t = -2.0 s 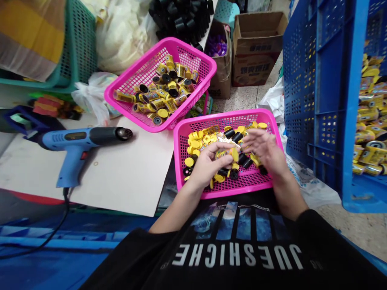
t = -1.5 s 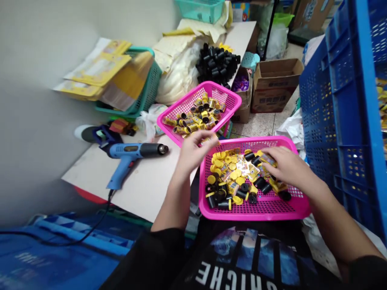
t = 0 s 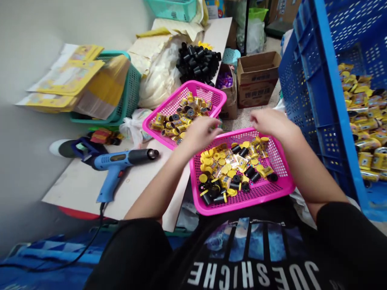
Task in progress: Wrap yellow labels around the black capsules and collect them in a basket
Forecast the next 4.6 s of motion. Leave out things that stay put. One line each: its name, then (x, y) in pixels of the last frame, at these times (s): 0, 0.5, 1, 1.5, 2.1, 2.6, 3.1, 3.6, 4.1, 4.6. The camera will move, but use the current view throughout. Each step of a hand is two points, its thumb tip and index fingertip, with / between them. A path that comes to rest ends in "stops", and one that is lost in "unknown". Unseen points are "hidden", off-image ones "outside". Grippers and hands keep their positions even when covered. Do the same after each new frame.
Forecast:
yellow-labelled capsule: (268, 171) (268, 171) (268, 171) (268, 171) (261, 172) (194, 99) hidden hidden hidden hidden
black capsule with yellow cap: hidden hidden hidden hidden hidden (251, 175) (254, 175) (248, 165) (269, 154) (264, 155)
left hand: (219, 132)/(221, 127) (241, 149)/(246, 143) (237, 139)/(238, 137) (247, 138)/(248, 131) (219, 155)/(218, 153) (219, 167)/(218, 165) (244, 180)/(241, 175) (248, 171)/(247, 165) (235, 160)/(233, 158) (233, 160)/(231, 158)
right hand: (249, 124)/(248, 122) (260, 144)/(263, 141) (264, 150)/(262, 148) (263, 148)/(262, 141) (267, 176)/(264, 175) (226, 125)/(228, 120) (258, 181)/(252, 171) (248, 165)/(243, 158) (268, 152)/(263, 142) (258, 159)/(259, 151)

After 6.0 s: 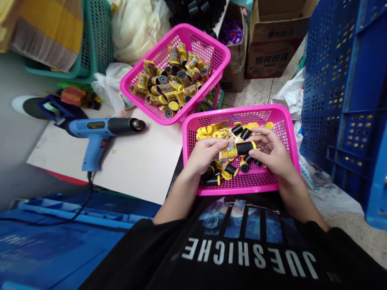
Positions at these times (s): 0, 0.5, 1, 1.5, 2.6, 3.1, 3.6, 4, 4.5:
black capsule with yellow cap: (245, 147) (245, 146) (239, 151) (241, 155) hidden hidden hidden hidden hidden
yellow label sleeve: (228, 151) (230, 149) (228, 151) (237, 155) hidden hidden hidden hidden hidden
black capsule with yellow cap: hidden hidden hidden hidden (229, 171) (229, 171) (229, 171) (233, 160) (244, 141)
yellow label sleeve: hidden hidden hidden hidden (243, 145) (236, 142) (226, 135) (215, 133) (228, 142)
left hand: (230, 142)/(231, 144) (230, 142)/(233, 146) (240, 157)/(240, 142) (250, 164)/(245, 149) (187, 89)/(168, 71) (236, 147)/(237, 132) (224, 132)/(219, 117) (214, 130)/(216, 129) (226, 136)/(228, 135)
right hand: (248, 152)/(251, 132) (251, 147)/(254, 130) (245, 155)/(241, 135) (252, 151)/(237, 145) (238, 146)/(246, 145) (238, 150)/(237, 140) (228, 139)/(230, 136) (233, 165)/(234, 158) (243, 149)/(245, 135)

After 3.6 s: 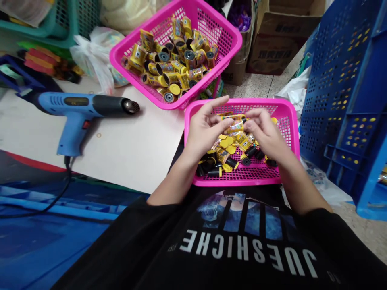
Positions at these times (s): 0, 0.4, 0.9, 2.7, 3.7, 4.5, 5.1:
black capsule with yellow cap: (232, 163) (237, 152) (256, 132) hidden hidden hidden hidden
yellow label sleeve: (236, 125) (226, 122) (238, 132) hidden hidden hidden hidden
black capsule with yellow cap: hidden hidden hidden hidden hidden (213, 155) (249, 122)
yellow label sleeve: hidden hidden hidden (240, 137) (233, 123) (224, 115) (229, 122)
left hand: (237, 121)/(231, 106) (226, 118)/(225, 118) (239, 126)/(238, 125) (200, 78)/(182, 47) (232, 127)/(236, 116) (221, 109)/(217, 109) (229, 114)/(228, 115)
right hand: (238, 129)/(238, 127) (236, 158)/(236, 151) (253, 140)/(255, 127) (241, 134)/(244, 137) (234, 120)/(234, 125) (214, 160)/(210, 152) (253, 123)/(254, 117)

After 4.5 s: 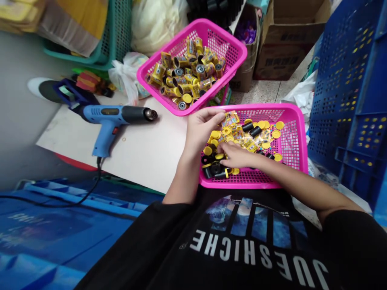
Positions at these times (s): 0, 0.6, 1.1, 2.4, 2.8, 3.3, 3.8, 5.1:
black capsule with yellow cap: (220, 157) (252, 124) (253, 124) (248, 131) (177, 78) hidden hidden hidden
yellow label sleeve: (230, 119) (235, 125) (238, 125) (244, 131) (177, 81) hidden hidden hidden
yellow label sleeve: hidden hidden hidden hidden hidden (239, 128) (246, 123) (229, 121)
left hand: (227, 114)/(224, 113) (234, 117)/(234, 119) (237, 114)/(237, 118) (261, 141)/(257, 128) (215, 91)/(208, 79) (229, 114)/(232, 114) (246, 130)/(246, 119) (225, 114)/(226, 113)
right hand: (221, 162)/(217, 154) (256, 125)/(258, 119) (252, 126)/(255, 122) (259, 125)/(244, 120) (238, 132)/(240, 130) (238, 132)/(239, 132) (246, 134)/(239, 115) (244, 131)/(251, 117)

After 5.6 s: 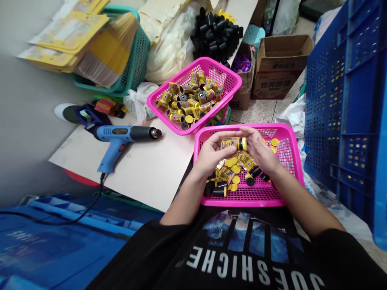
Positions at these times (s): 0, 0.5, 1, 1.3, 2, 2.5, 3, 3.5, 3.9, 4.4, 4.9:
black capsule with yellow cap: (237, 143) (237, 153) (234, 145) hidden hidden hidden hidden hidden hidden hidden hidden
yellow label sleeve: (230, 144) (233, 153) (230, 145) hidden hidden hidden hidden hidden hidden hidden hidden
black capsule with yellow cap: hidden hidden hidden hidden hidden (228, 175) (247, 146) (243, 149) (243, 154) (236, 153) hidden
yellow label sleeve: hidden hidden hidden (239, 150) (232, 141) (224, 141) (232, 147) (236, 150) (239, 154) (232, 153) hidden
left hand: (240, 150)/(237, 136) (247, 160)/(244, 148) (241, 148)/(238, 136) (208, 114)/(198, 102) (232, 146)/(229, 129) (221, 141)/(220, 138) (229, 143)/(229, 141) (246, 156)/(243, 143) (251, 162)/(249, 149) (247, 158)/(246, 147) (191, 101)/(175, 86)
right hand: (250, 139)/(237, 132) (246, 150)/(238, 145) (245, 139)/(236, 138) (237, 150)/(239, 150) (230, 141)/(230, 130) (230, 180)/(225, 174) (246, 153)/(247, 141) (255, 143)/(240, 137) (253, 151)/(243, 145) (242, 150)/(238, 143) (235, 145)/(238, 143)

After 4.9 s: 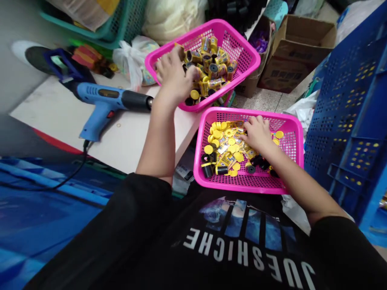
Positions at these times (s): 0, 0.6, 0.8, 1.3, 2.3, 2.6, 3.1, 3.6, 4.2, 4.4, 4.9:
black capsule with yellow cap: hidden hidden hidden (214, 164) (262, 132) (256, 135) (257, 137) (257, 131) hidden hidden hidden
yellow label sleeve: (243, 131) (250, 127) (252, 130) (240, 121) (248, 129) (249, 133) (252, 137) (252, 130) hidden hidden hidden
left hand: (204, 71)/(188, 48) (248, 137)/(249, 119) (253, 136)/(254, 116) (240, 114)/(236, 115) (248, 122)/(245, 121) (259, 137)/(255, 128) (265, 146)/(261, 134) (267, 133)/(258, 121) (214, 122)/(215, 117) (209, 126)/(217, 119) (224, 117)/(227, 115)
right hand: (241, 132)/(243, 131) (252, 132)/(245, 118) (254, 125)/(251, 115) (225, 172)/(217, 169) (260, 138)/(262, 128) (261, 140)/(257, 124) (272, 136)/(250, 130) (269, 126)/(251, 118) (247, 130)/(247, 131) (244, 134)/(246, 130) (255, 130)/(253, 105)

